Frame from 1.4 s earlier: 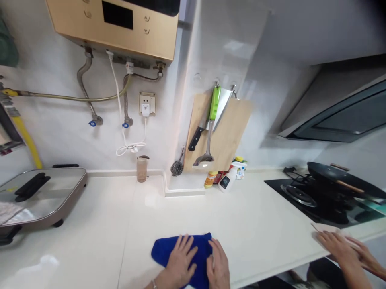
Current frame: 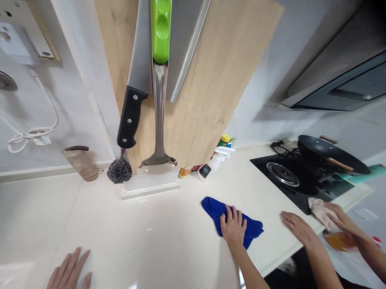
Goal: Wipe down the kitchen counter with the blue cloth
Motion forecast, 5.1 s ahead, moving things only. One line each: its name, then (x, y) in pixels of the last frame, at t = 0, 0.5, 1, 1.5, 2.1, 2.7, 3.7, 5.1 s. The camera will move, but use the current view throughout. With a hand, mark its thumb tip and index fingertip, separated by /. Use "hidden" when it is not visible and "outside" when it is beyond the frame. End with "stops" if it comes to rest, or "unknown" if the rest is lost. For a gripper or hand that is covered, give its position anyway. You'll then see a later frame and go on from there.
blue cloth: (232, 222) (238, 197) (232, 216) (195, 233) outside outside outside outside
right hand: (224, 216)/(228, 207) (229, 192)/(233, 185) (221, 211)/(226, 201) (185, 232)/(190, 217) outside outside outside outside

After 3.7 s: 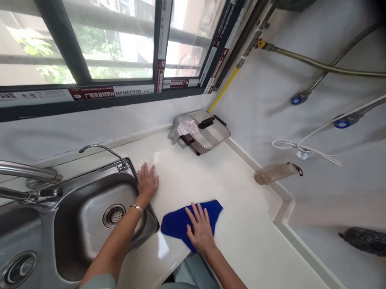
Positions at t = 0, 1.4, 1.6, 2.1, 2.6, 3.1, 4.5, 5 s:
blue cloth: (191, 223) (168, 152) (152, 152) (165, 175) (192, 215) (233, 231) (226, 164) (210, 177)
left hand: (157, 177)/(154, 167) (143, 177)/(135, 171) (143, 178)/(135, 172) (141, 177)/(133, 172) (143, 173)/(134, 168) stops
right hand: (191, 225)/(187, 208) (159, 149)/(164, 143) (141, 156)/(141, 146) (158, 185)/(149, 177) (188, 227)/(180, 214) (223, 234)/(222, 219) (214, 157)/(217, 152) (198, 176)/(199, 167)

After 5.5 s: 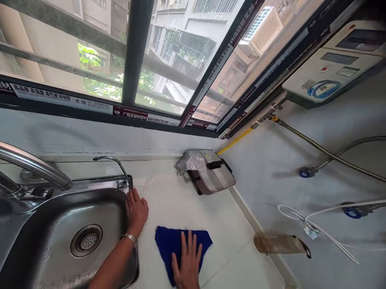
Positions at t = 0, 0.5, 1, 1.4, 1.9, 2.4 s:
blue cloth: (182, 250) (169, 219) (168, 187) (177, 182) (178, 193) (194, 221)
right hand: (173, 253)/(181, 235) (168, 223)/(170, 203) (170, 187)/(172, 175) (182, 180)/(187, 175) (180, 192)/(188, 185) (195, 221)/(203, 212)

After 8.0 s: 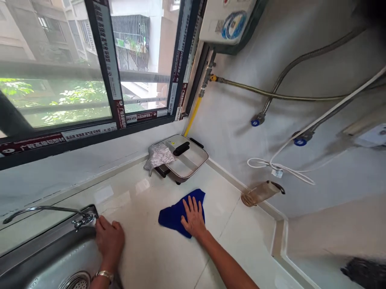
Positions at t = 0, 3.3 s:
blue cloth: (183, 213) (218, 186)
right hand: (182, 217)/(183, 200) (216, 184)/(223, 180)

